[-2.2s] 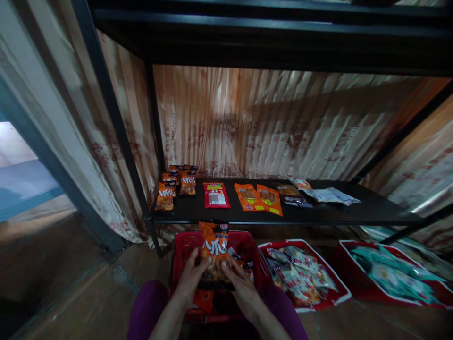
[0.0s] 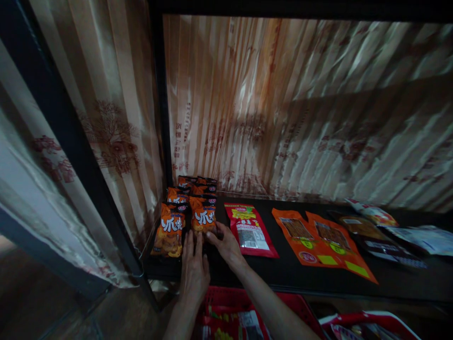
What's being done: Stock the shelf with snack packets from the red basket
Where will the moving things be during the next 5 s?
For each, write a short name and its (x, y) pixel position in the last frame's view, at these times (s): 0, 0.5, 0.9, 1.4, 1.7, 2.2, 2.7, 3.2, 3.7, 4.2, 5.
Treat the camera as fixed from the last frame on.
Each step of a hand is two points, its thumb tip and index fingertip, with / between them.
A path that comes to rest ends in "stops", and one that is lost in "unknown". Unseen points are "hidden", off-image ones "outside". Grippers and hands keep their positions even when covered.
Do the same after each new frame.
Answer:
left hand: (200, 255)/(199, 233) (201, 256)/(202, 235) (200, 260)/(202, 238) (210, 278)/(213, 259) (250, 314)/(259, 306) (252, 327)/(260, 320) outside unknown
right hand: (209, 233)/(212, 222) (211, 233)/(214, 223) (220, 260)/(220, 245) outside outside outside outside unknown

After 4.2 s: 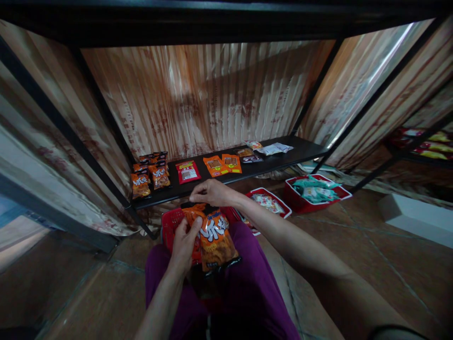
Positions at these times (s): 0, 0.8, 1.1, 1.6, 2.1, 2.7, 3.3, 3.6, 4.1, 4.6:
orange and black snack packet: (214, 238) (190, 208) (190, 208) (191, 212) (194, 213) (192, 212) (195, 210) (193, 211) (196, 217) (198, 214)
left hand: (199, 217)/(200, 214) (176, 194)/(175, 198) (177, 194)/(176, 198) (177, 198)/(179, 201) (180, 201)/(183, 203) (177, 199)/(180, 199) (175, 193)/(173, 194) (174, 196)/(170, 193) (175, 199)/(173, 195) (176, 193)/(177, 199)
right hand: (191, 198)/(191, 200) (203, 225)/(204, 222) (200, 227)/(203, 219) (200, 230)/(202, 222) (199, 230)/(201, 222) (204, 223)/(202, 226) (209, 225)/(211, 222) (210, 228)/(210, 223) (213, 233)/(212, 228) (216, 227)/(218, 224)

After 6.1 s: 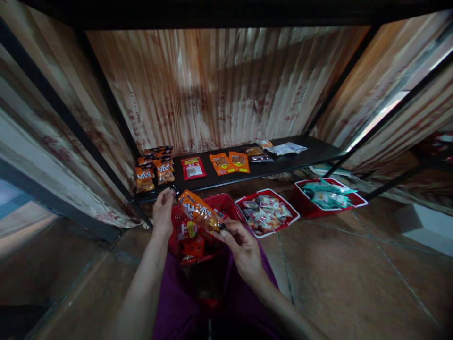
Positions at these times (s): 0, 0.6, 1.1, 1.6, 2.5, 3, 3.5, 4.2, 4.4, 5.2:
orange and black snack packet: (200, 212) (202, 212) (200, 212) (195, 221) (210, 234) (197, 219) (196, 217) (198, 211) (197, 210) (202, 217)
left hand: (173, 191)/(172, 191) (175, 188)/(179, 189) (177, 190)/(172, 192) (175, 193)/(171, 194) (198, 206)/(198, 199) (176, 199)/(174, 197) (175, 198)/(173, 198) (196, 213)/(186, 194) (193, 215)/(184, 194) (202, 224)/(195, 199)
right hand: (223, 232)/(223, 233) (222, 240)/(214, 238) (217, 246)/(207, 245) (225, 226)/(222, 216) (215, 200)/(215, 204) (224, 218)/(221, 220) (211, 231)/(212, 227) (212, 231)/(215, 227) (223, 227)/(219, 226) (210, 218)/(207, 207)

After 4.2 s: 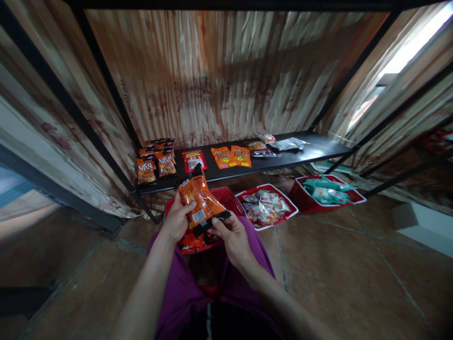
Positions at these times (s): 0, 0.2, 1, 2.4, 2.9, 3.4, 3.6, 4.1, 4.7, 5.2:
orange and black snack packet: (200, 201) (199, 201) (205, 207) (200, 204) (207, 202) (201, 218) (201, 221) (195, 216) (197, 203) (197, 195)
left hand: (199, 203)/(189, 185) (195, 204)/(187, 185) (204, 213)/(197, 189) (199, 207)/(190, 193) (192, 206)/(198, 202) (186, 192)/(187, 192) (188, 195)/(185, 193) (182, 187)/(176, 186) (178, 187)/(186, 193) (195, 211)/(190, 205)
right hand: (214, 220)/(217, 217) (225, 217)/(220, 216) (212, 207)/(209, 197) (200, 219)/(204, 197) (208, 220)/(206, 203) (212, 232)/(203, 212) (211, 234)/(202, 212) (207, 223)/(202, 210) (202, 215)/(202, 204) (200, 205)/(201, 197)

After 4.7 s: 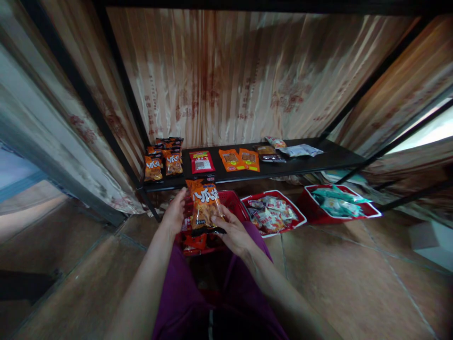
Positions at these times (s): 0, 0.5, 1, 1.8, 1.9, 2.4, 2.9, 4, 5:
orange and black snack packet: (205, 205) (205, 197) (193, 188) (180, 164) (178, 164) (162, 164) (156, 168) stops
left hand: (187, 188)/(194, 194) (202, 213)/(197, 206) (186, 209)/(184, 196) (175, 181)/(172, 171) (173, 180)/(170, 171) (159, 180)/(153, 172) (156, 181)/(147, 172) (158, 177)/(143, 173) (158, 177)/(146, 173)
right hand: (211, 218)/(211, 207) (209, 208)/(209, 199) (193, 199)/(194, 192) (178, 171)/(180, 166) (177, 171)/(180, 166) (161, 170)/(163, 165) (156, 175)/(160, 169) (162, 152)/(159, 148) (157, 142)/(156, 144)

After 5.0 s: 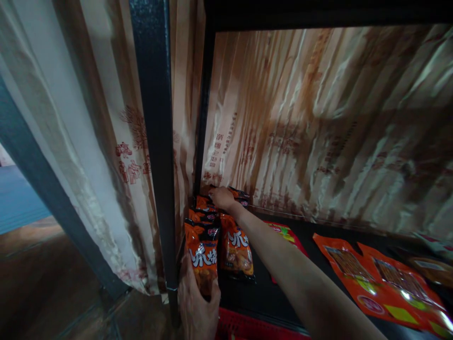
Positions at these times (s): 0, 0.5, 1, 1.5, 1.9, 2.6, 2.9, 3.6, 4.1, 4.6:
orange and black snack packet: (203, 259) (203, 259) (203, 256) (204, 257) (203, 255) (203, 254) (203, 255) (203, 255) (204, 254) (204, 248)
left hand: (206, 277)/(186, 256) (205, 274)/(185, 254) (204, 273)/(185, 253) (204, 271)/(185, 252) (203, 272)/(186, 252) (203, 271)/(187, 251) (203, 270)/(188, 251) (202, 271)/(189, 250) (202, 272)/(187, 251) (198, 265)/(188, 245)
right hand: (211, 197)/(208, 198) (211, 188)/(210, 191) (212, 191)/(209, 187) (215, 184)/(214, 185) (211, 185)/(207, 183) (211, 188)/(209, 186) (211, 188)/(208, 186) (212, 182)/(211, 180) (208, 194)/(206, 194) (210, 190)/(208, 191)

